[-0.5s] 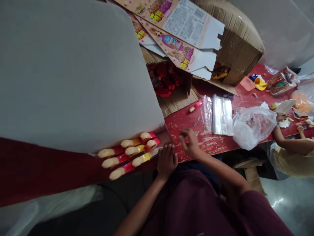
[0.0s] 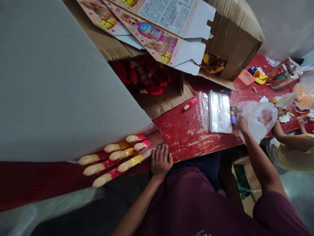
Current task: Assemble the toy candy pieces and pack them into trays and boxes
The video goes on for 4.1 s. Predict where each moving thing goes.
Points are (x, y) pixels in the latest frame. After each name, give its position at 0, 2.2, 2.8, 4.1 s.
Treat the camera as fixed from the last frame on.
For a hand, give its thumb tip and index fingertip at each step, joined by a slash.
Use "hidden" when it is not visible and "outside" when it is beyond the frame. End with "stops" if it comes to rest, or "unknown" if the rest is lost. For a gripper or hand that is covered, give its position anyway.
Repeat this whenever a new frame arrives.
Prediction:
purple toy candy with beige tip: (234, 119) (193, 148) (197, 142) (190, 147)
small orange wrapped candy piece: hidden (258, 125) (214, 147) (200, 153)
left hand: (170, 155)/(167, 146) (195, 143)/(191, 146) (197, 133)/(195, 131) (191, 139)/(186, 137)
right hand: (235, 118)/(235, 118) (256, 122)/(257, 122) (220, 152)/(219, 144) (199, 160)/(201, 153)

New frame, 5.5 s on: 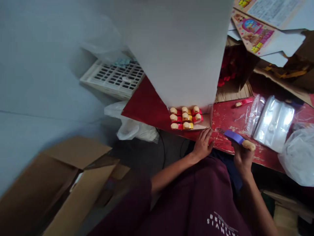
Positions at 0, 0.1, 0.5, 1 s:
purple toy candy with beige tip: hidden hidden (202, 136) (199, 130)
left hand: (216, 143)/(214, 130) (212, 142)/(211, 131) (209, 142)/(211, 136) (209, 143)/(210, 138)

